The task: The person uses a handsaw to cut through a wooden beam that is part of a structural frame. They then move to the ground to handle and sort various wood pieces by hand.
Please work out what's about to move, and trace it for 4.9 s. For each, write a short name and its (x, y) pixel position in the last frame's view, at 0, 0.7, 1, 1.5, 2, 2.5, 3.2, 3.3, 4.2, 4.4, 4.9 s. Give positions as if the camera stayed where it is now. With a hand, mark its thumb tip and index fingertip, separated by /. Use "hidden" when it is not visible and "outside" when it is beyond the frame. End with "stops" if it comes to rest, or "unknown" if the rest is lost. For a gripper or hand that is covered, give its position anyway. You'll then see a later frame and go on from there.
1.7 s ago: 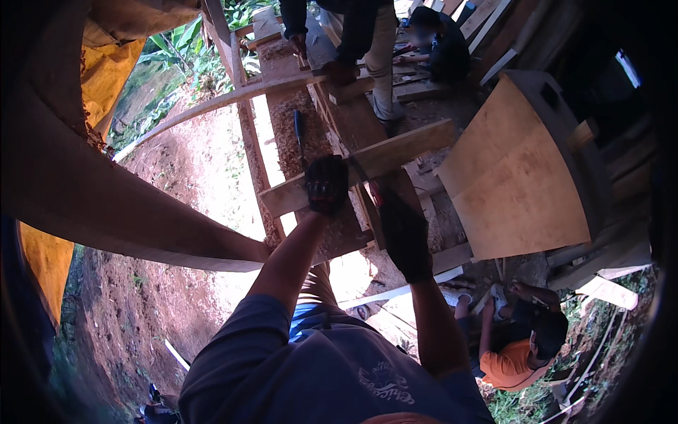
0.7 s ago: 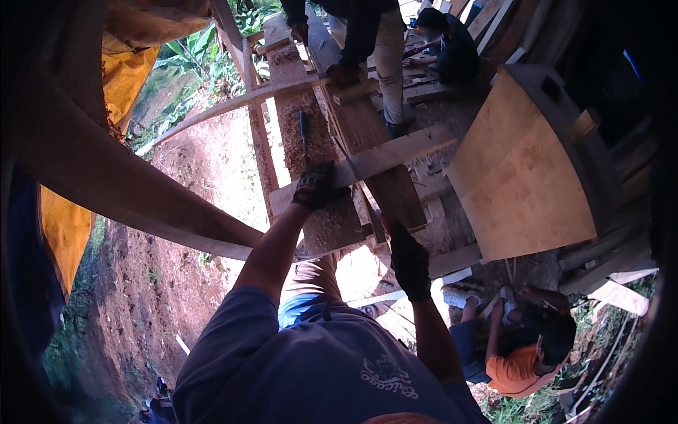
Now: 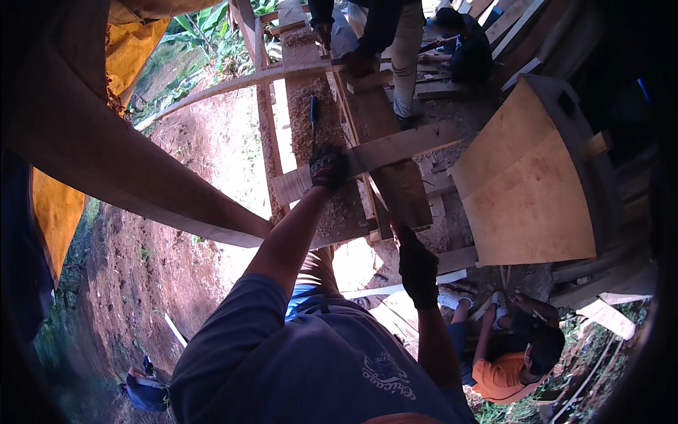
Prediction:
red-handled handsaw: (379, 198) (375, 210) (373, 182) (369, 181) (371, 180) (371, 186) (371, 184) (376, 196) (365, 184) (383, 211) (391, 240)
left hand: (340, 159)/(333, 150) (342, 157)/(340, 153) (343, 156)/(342, 151) (348, 159)/(346, 154) (345, 155)/(343, 150) (344, 157)/(341, 152) (343, 154)/(340, 149) (341, 155)/(337, 150) (345, 155)/(342, 149) (339, 156)/(337, 150) (339, 154)/(336, 152)
right hand: (401, 247)/(395, 226) (391, 262)/(393, 243) (388, 218)/(387, 197) (389, 221)/(385, 203) (385, 218)/(385, 201) (394, 227)/(390, 207) (388, 223)/(389, 203) (396, 239)/(396, 216) (382, 223)/(384, 208) (414, 279)/(413, 256) (412, 304)/(413, 282)

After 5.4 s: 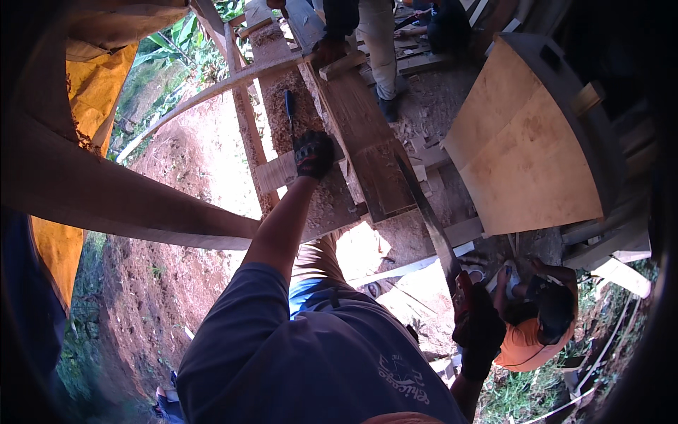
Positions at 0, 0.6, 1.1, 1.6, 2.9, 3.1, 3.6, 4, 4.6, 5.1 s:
red-handled handsaw: (436, 235) (470, 283) (437, 294) (406, 253) (405, 216) (399, 216) (384, 245) (368, 273) (327, 339) (278, 369)
pale medium-length board piece: (388, 116) (388, 116) (388, 116) (388, 116) (409, 161) (414, 168) (447, 197) (450, 242) (283, 362) (234, 380)
left hand: (330, 142)/(325, 140) (370, 167)/(357, 142) (407, 198)/(410, 173) (398, 160)/(401, 147) (385, 179)/(388, 163) (387, 181)/(393, 164) (401, 151)/(403, 143) (412, 152)/(408, 142) (325, 339)/(302, 306) (282, 353)/(254, 337)
right hand: (471, 306)/(478, 285) (480, 324)/(488, 305) (432, 306)/(436, 299) (410, 262)/(409, 255) (416, 190)/(419, 197) (404, 204)/(407, 214) (418, 218)/(419, 231) (425, 261)/(431, 264) (334, 333)/(346, 325) (270, 361)/(280, 352)

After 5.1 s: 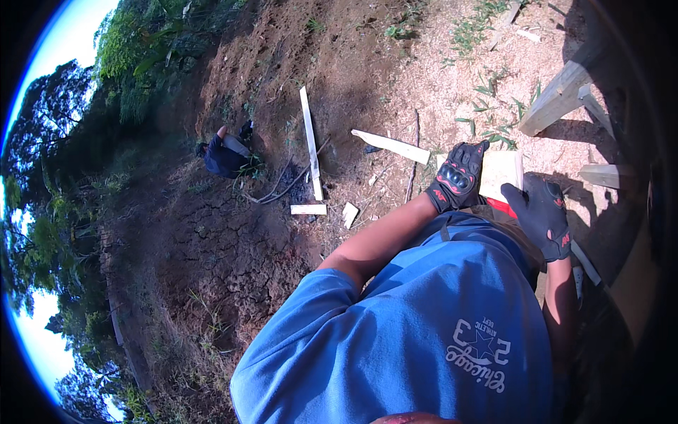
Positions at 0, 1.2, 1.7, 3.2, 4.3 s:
red-handled handsaw: (498, 207) (529, 160) (478, 107) (390, 108) (404, 114)
pale medium-length board piece: (492, 174) (382, 239) (395, 230) (308, 202) (308, 202)
left hand: (485, 189)/(481, 142) (386, 241)/(361, 239) (388, 219)/(381, 232) (309, 193)/(309, 195) (333, 171)/(336, 176)
right hand: (508, 190)/(519, 190) (537, 142)/(543, 151) (464, 81)/(469, 79) (389, 96)/(399, 94) (419, 118)/(430, 114)

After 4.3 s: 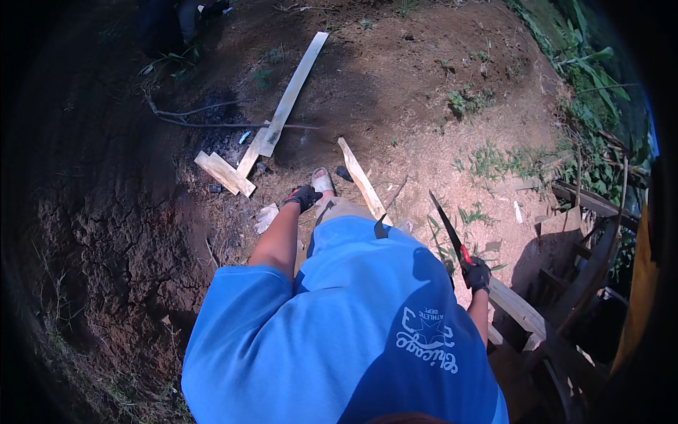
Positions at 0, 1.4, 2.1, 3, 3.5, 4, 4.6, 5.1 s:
red-handled handsaw: (450, 233) (408, 299) (428, 209) (281, 256) (333, 259) (325, 262) (303, 282) (378, 250)
short board piece with dark knot: hidden hidden hidden hidden hidden (559, 175) (302, 108) (271, 112)
left hand: (319, 194)/(313, 196) (342, 186)/(335, 179) (402, 211)/(417, 174) (301, 256)/(285, 267) (347, 266)/(325, 274) (337, 266)/(325, 275) (294, 273)/(301, 279) (373, 245)/(382, 247)
right hand: (465, 262)/(470, 261) (405, 313)/(405, 319) (433, 224)/(437, 218) (566, 317)/(565, 319) (582, 291)/(581, 293) (570, 198)/(573, 198) (303, 107)/(307, 101) (241, 124)/(248, 114)

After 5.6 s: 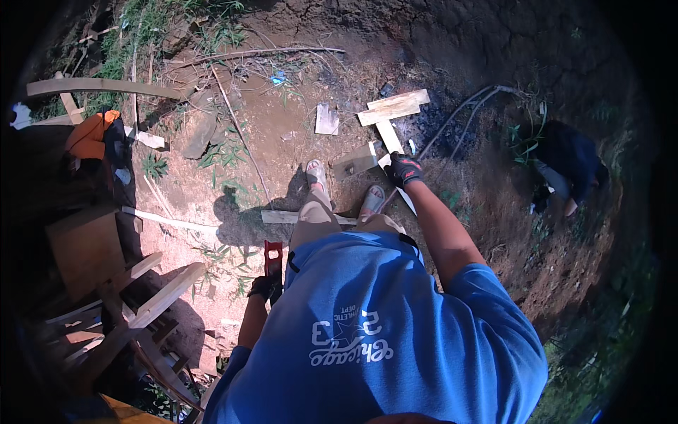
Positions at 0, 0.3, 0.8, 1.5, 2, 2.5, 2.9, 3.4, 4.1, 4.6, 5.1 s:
red-handled handsaw: (272, 271) (270, 251) (267, 230) (273, 181) (257, 219) (273, 226) (264, 222) (250, 219) (268, 212) (262, 209) (254, 211)
short board piece with dark knot: (355, 162) (342, 148) stops
short thick wooden plank: (389, 137) (389, 137) (389, 137) (389, 137) (389, 137) (389, 137) (389, 137) (387, 131) (412, 140) (391, 168) (388, 170)
left hand: (280, 272)/(273, 284) (275, 262)/(267, 262) (272, 229)/(264, 234) (280, 182)/(267, 182) (264, 221)/(252, 221) (277, 230)/(274, 241) (266, 230)/(261, 241) (254, 231)/(250, 228) (268, 219)/(261, 225) (264, 216)/(259, 222) (256, 223)/(254, 220)
right hand: (387, 168)/(395, 163) (435, 203)/(438, 209) (436, 245)/(435, 248) (386, 301)/(381, 308) (405, 226)/(408, 230) (404, 164)/(409, 167) (397, 154)/(408, 147) (386, 145)/(400, 135) (413, 155)/(428, 149) (392, 188)/(408, 170) (392, 185)/(395, 178)

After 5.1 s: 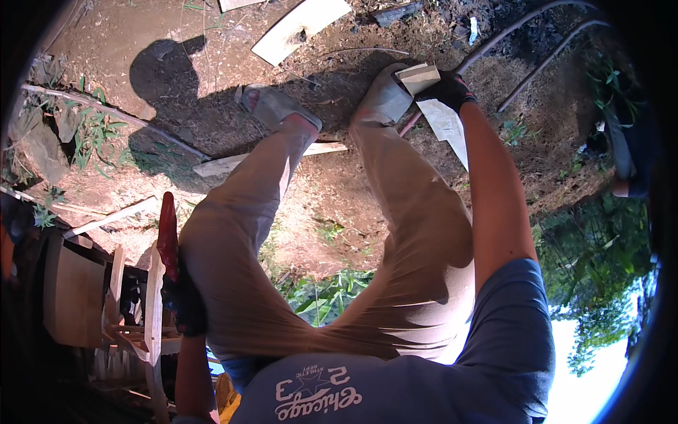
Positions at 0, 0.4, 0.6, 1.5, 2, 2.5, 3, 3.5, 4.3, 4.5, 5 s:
red-handled handsaw: (167, 242) (191, 211) (206, 172) (458, 354) (395, 344) (352, 308) (457, 291) (495, 330) (403, 352) (386, 354) (358, 356)
short thick wooden plank: (418, 78) (471, 182) (501, 312) (342, 384) (304, 375) (331, 412) (367, 409) (369, 409) outside outside (90, 356)
long thin tapered plank: (445, 123) (486, 192) (500, 239) (378, 316) (343, 326) (376, 314) (390, 293) (387, 295) (396, 229) (407, 260) (396, 300)
left hand: (182, 270)/(176, 256) (193, 243)/(188, 247) (193, 200)/(183, 199) (474, 375)/(592, 261) (369, 362)/(388, 321) (365, 314)/(364, 294) (388, 294)/(388, 280) (385, 315)/(390, 298) (373, 291)/(370, 275) (384, 323)/(376, 312) (359, 359)/(363, 349)
right hand: (419, 100)/(420, 79) (469, 194)/(482, 180) (493, 322)/(511, 311) (339, 384)/(351, 387) (302, 376)/(311, 374) (321, 411)/(334, 411) (360, 411)/(363, 397) (349, 408)/(353, 397) outside/(300, 423) outside/(224, 420) (89, 360)/(67, 340)

